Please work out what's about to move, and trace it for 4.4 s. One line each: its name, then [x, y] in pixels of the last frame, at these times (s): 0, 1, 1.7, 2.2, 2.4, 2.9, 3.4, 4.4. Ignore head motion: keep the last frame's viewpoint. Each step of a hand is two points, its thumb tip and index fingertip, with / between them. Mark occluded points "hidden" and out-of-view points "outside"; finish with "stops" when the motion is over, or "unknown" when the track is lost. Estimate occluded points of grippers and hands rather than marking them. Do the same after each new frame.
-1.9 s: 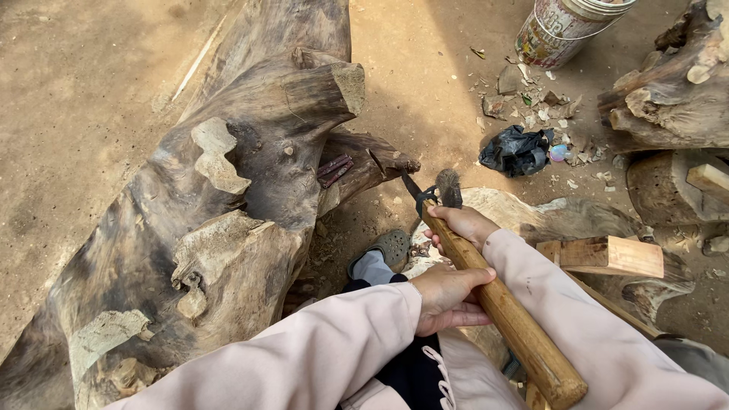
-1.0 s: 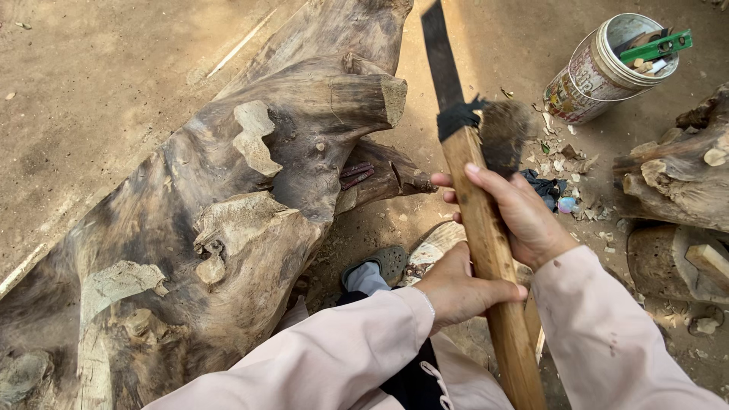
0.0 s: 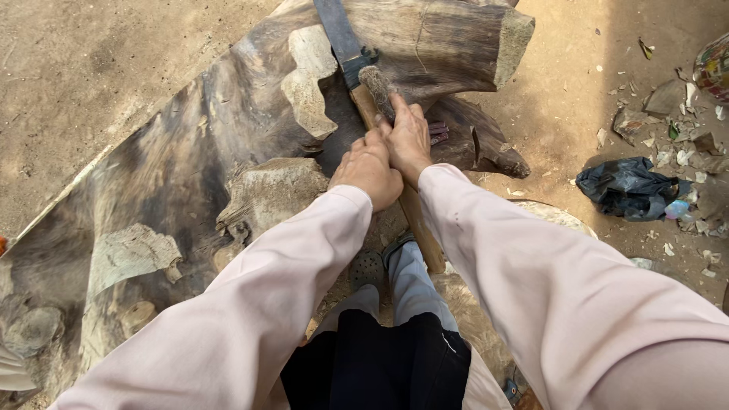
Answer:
long chisel with wooden handle: [371, 116] [363, 90] [366, 92] [388, 123] stops
worn brush with red-tipped handle: [383, 100] [377, 86] [386, 109] [391, 111] [380, 110] [402, 146] [405, 156] [451, 176]
folded maroon sandpaper with grey back: [440, 137] [440, 137] [440, 137] [440, 137] [440, 137] [436, 139] [432, 141] [499, 203]
left hand: [393, 172]/[372, 131] [389, 111]/[358, 93] [410, 115]/[372, 105] [385, 90]/[363, 68] [401, 98]/[366, 75] [427, 138]/[419, 133] [431, 149]/[423, 143] [480, 189]/[468, 170]
right hand: [378, 115]/[390, 92] [363, 91]/[387, 61] [375, 127]/[402, 88] [455, 145]/[446, 136] [442, 139]/[430, 135] [419, 146]/[423, 129] [427, 138]/[428, 131] [514, 192]/[485, 182]

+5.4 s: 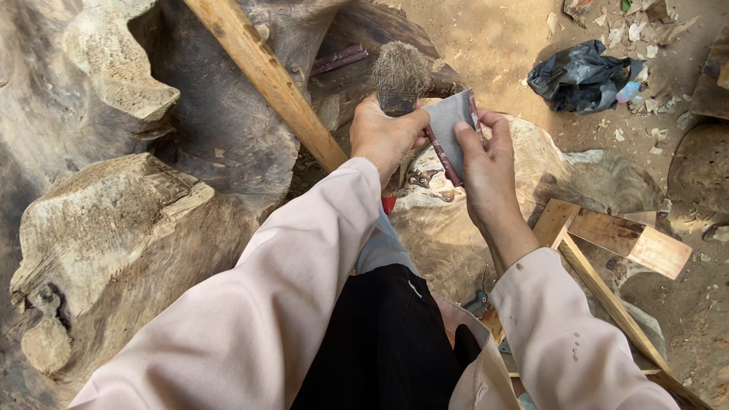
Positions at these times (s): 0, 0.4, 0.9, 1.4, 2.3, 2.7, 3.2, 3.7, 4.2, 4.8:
worn brush with red-tipped handle: [396, 108] [403, 86] [392, 115] [401, 138] [414, 139] [409, 154] [422, 149] [428, 147] [432, 136] [432, 140]
folded maroon sandpaper with grey back: [452, 134] [485, 88] [474, 89] [442, 83] [441, 79] [450, 97] [446, 87] [454, 90] [441, 71] [445, 67]
left hand: [426, 115]/[415, 105] [419, 85]/[400, 55] [410, 117]/[394, 90] [414, 138]/[401, 113] [426, 148]/[408, 124] [419, 164]/[402, 137] [432, 159]/[415, 129] [437, 161]/[422, 133] [442, 149]/[427, 125] [440, 151]/[426, 125]
right hand: [460, 125]/[464, 116] [475, 85]/[472, 103] [460, 106]/[453, 116] [442, 69]/[472, 80] [461, 78]/[472, 73] [467, 91]/[476, 71] [479, 84]/[481, 73] [453, 97]/[476, 79] [456, 59]/[471, 78] [440, 74]/[464, 93]

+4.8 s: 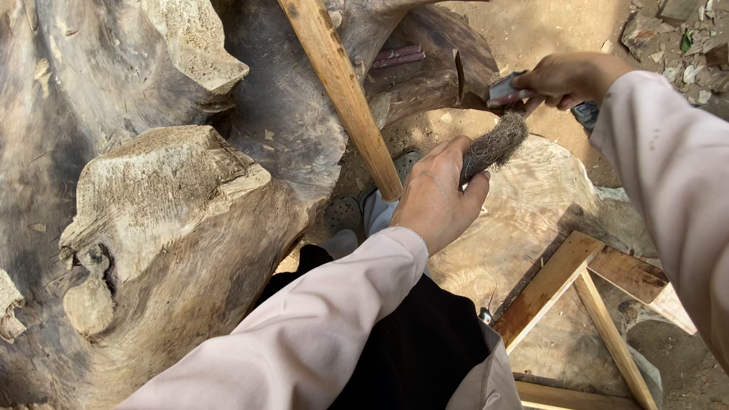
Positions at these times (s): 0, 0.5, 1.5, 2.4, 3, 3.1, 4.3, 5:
worn brush with red-tipped handle: [475, 163] [478, 163] [491, 162] [462, 196] [440, 203] [447, 203] outside outside
folded maroon sandpaper with grey back: [508, 91] [494, 102] hidden [546, 135] [474, 210] [480, 210] outside outside
left hand: [483, 176]/[472, 145] [484, 179]/[473, 147] [500, 176]/[491, 154] [470, 213]/[463, 181] [489, 219]/[466, 200] [496, 218]/[472, 199] outside outside
right hand: [488, 91]/[509, 115] [492, 96]/[495, 103] [500, 138]/[512, 122] [541, 131]/[571, 120] [476, 206]/[475, 207] [478, 205]/[480, 205] outside outside

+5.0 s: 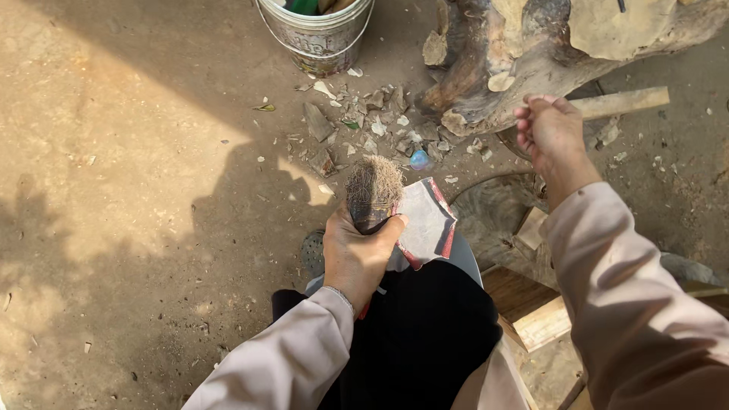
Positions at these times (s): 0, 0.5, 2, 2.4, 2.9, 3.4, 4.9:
worn brush with red-tipped handle: [369, 216] [434, 140] [125, 286] [137, 372] outside outside outside
folded maroon sandpaper with grey back: [421, 223] [484, 140] [147, 235] [133, 318] outside outside outside
round maroon sanding disc: hidden outside [215, 118] [62, 264] [57, 388] outside outside
left hand: [403, 217]/[394, 207] [470, 137]/[460, 126] [125, 250]/[133, 252] [116, 343]/[129, 340] outside outside outside
right hand: [532, 97]/[528, 96] outside [209, 115]/[203, 110] [32, 259]/[61, 266] [54, 396]/[77, 389] outside outside

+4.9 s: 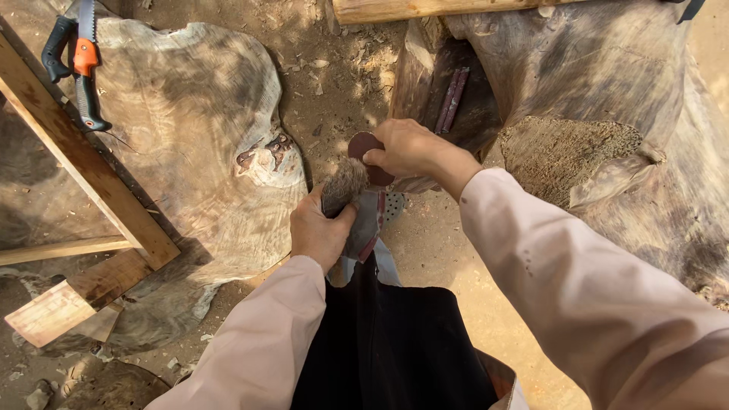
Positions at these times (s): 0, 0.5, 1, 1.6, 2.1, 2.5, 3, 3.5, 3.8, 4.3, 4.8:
worn brush with red-tipped handle: [336, 202] [360, 238] [362, 240] [365, 245] [362, 245] [372, 240] [374, 237] [378, 239] stops
folded maroon sandpaper with grey back: [366, 225] [382, 261] [383, 270] [385, 274] [383, 275] [395, 268] [399, 267] [404, 266] [408, 265] [408, 265] [413, 268]
round maroon sanding disc: [370, 157] [360, 150] [368, 164] [363, 161] [358, 170] [365, 149] [366, 156] [361, 163] [351, 164] [342, 161] [356, 160]
left hand: [354, 206]/[345, 187] [366, 247]/[366, 225] [362, 249]/[371, 232] [369, 253]/[373, 234] [370, 255]/[375, 233] [377, 252]/[385, 229] [376, 250]/[384, 229] [382, 248]/[388, 229] [392, 252]/[386, 229] [391, 251]/[390, 225] [394, 254]/[394, 230]
right hand: [368, 154]/[380, 153] [361, 155]/[378, 148] [367, 173]/[385, 173] [373, 178]/[379, 180] [360, 178]/[372, 174] [365, 161]/[377, 153] [366, 168]/[376, 158] [362, 171]/[365, 157] [353, 173]/[359, 159] [347, 174]/[361, 165] [350, 154]/[367, 161]

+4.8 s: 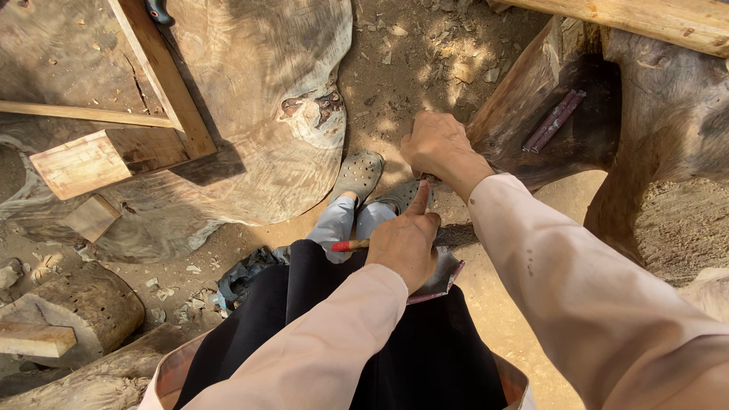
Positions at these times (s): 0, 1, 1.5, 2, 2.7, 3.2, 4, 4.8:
worn brush with red-tipped handle: [416, 238] [417, 249] [410, 248] [411, 242] [414, 237] [414, 235] [413, 234] [414, 207]
folded maroon sandpaper with grey back: [440, 274] [431, 284] [424, 285] [420, 281] [428, 277] [424, 276] [422, 275] [418, 248]
round maroon sanding disc: [414, 145] [439, 153] [437, 146] [431, 149] [427, 141] [434, 146] [453, 169] [435, 140]
left hand: [424, 254]/[431, 229] [413, 256]/[420, 244] [409, 255]/[417, 239] [408, 249]/[416, 237] [415, 245]/[422, 232] [412, 242]/[421, 233] [411, 242]/[420, 234] [409, 216]/[420, 205]
right hand: [410, 137]/[423, 150] [432, 132]/[435, 142] [428, 148]/[456, 146] [417, 152]/[443, 145] [416, 149]/[438, 143] [423, 158]/[447, 158] [443, 167]/[454, 168] [427, 141]/[448, 140]

